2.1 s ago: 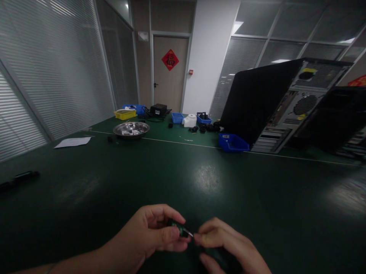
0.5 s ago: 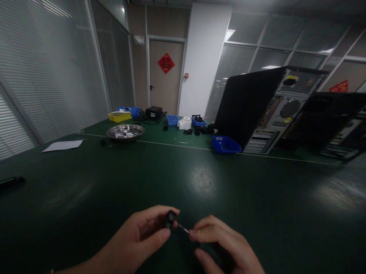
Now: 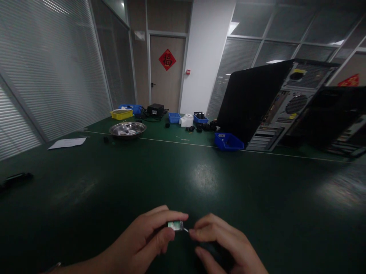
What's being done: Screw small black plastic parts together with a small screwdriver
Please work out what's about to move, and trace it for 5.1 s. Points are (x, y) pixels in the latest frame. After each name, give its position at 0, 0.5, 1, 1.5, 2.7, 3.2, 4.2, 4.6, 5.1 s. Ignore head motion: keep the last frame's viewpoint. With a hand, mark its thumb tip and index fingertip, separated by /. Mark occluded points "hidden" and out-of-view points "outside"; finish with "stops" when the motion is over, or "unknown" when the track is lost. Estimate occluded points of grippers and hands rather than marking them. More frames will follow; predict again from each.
small green-handled screwdriver: (206, 246) (207, 250) (207, 234) (207, 235) outside (210, 240) (205, 253) (205, 246) (208, 244)
small black plastic housing: (177, 226) (179, 232) (177, 237) (174, 249) (175, 229) (177, 235) (181, 251) (183, 251) (182, 239)
tiny green circuit board: (174, 225) (176, 230) (177, 239) (179, 264) hidden (192, 243) (186, 262) (186, 262) (185, 245)
left hand: (176, 231)/(188, 221) (177, 228)/(190, 229) (175, 241)/(179, 237) outside/(187, 241) (176, 248)/(183, 218) (178, 256)/(185, 225) outside/(194, 249) outside/(195, 243) (184, 254)/(193, 239)
right hand: (203, 251)/(190, 244) (203, 255)/(189, 247) (207, 242)/(198, 233) (206, 240)/(196, 231) outside (204, 250)/(197, 245) (197, 261)/(191, 255) (196, 260)/(188, 238) (198, 256)/(192, 233)

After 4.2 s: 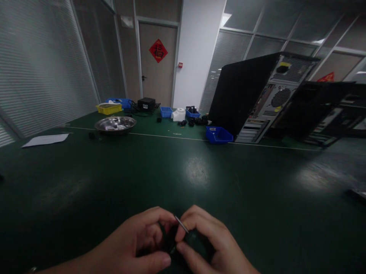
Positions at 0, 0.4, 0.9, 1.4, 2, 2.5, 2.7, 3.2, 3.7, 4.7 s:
small green-handled screwdriver: (192, 238) (193, 232) (195, 230) (191, 236) (194, 222) (195, 223) (194, 223) (188, 237) (188, 238) (191, 240)
small black plastic housing: (169, 239) (171, 239) (170, 228) (169, 227) (98, 147) (129, 159) (159, 199) (161, 220) (160, 224) (159, 219)
tiny green circuit board: (173, 249) (173, 249) (172, 234) (172, 233) (164, 216) (158, 205) (156, 201) (158, 220) stops
left hand: (174, 264)/(182, 236) (171, 262)/(183, 230) (171, 242)/(181, 226) (167, 225)/(169, 213) (98, 148)/(102, 147) (128, 162)/(134, 157) (151, 199)/(164, 194) (159, 217)/(172, 214) (162, 229)/(170, 226) (163, 227)/(168, 214)
right hand: (184, 247)/(178, 242) (184, 246)/(176, 226) (185, 242)/(180, 221) (183, 245)/(178, 225) (186, 227)/(181, 222) (184, 227)/(180, 223) (185, 228)/(180, 216) (185, 248)/(169, 223) (184, 245)/(167, 223) (182, 250)/(166, 227)

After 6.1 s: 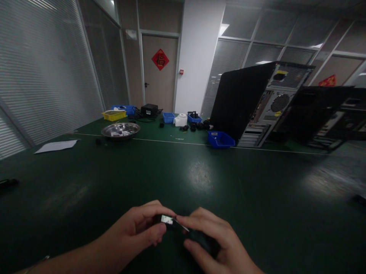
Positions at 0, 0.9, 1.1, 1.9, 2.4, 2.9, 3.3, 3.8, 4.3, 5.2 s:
small green-handled screwdriver: (196, 237) (196, 242) (197, 243) (196, 245) (197, 244) (197, 245) (196, 242) (198, 243) (197, 244) (195, 242)
left hand: (167, 226)/(179, 220) (167, 228)/(179, 222) (167, 228)/(179, 225) (169, 223)/(170, 226) (169, 223)/(169, 224) (168, 221)/(170, 222) (167, 224)/(170, 221) (167, 225)/(170, 219) (168, 226)/(171, 220) (166, 223)/(169, 216)
right hand: (191, 245)/(177, 219) (190, 249)/(174, 227) (190, 250)/(173, 227) (190, 253)/(175, 229) (189, 253)/(175, 229) (187, 255)/(175, 229) (190, 248)/(175, 225) (190, 249)/(175, 226) (190, 249)/(174, 229) (185, 252)/(173, 235)

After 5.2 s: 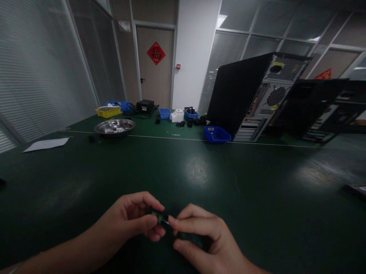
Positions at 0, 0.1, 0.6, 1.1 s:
small green-handled screwdriver: (186, 237) (187, 235) (192, 214) (193, 215)
small black plastic housing: (159, 217) (159, 215) (158, 232) (152, 240)
tiny green circuit board: (158, 217) (158, 216) (158, 242) hidden
left hand: (158, 219)/(162, 211) (159, 218)/(162, 211) (158, 232)/(166, 225) (152, 263)/(167, 228)
right hand: (176, 246)/(164, 230) (177, 244)/(165, 227) (186, 220)/(176, 198) (186, 220)/(177, 199)

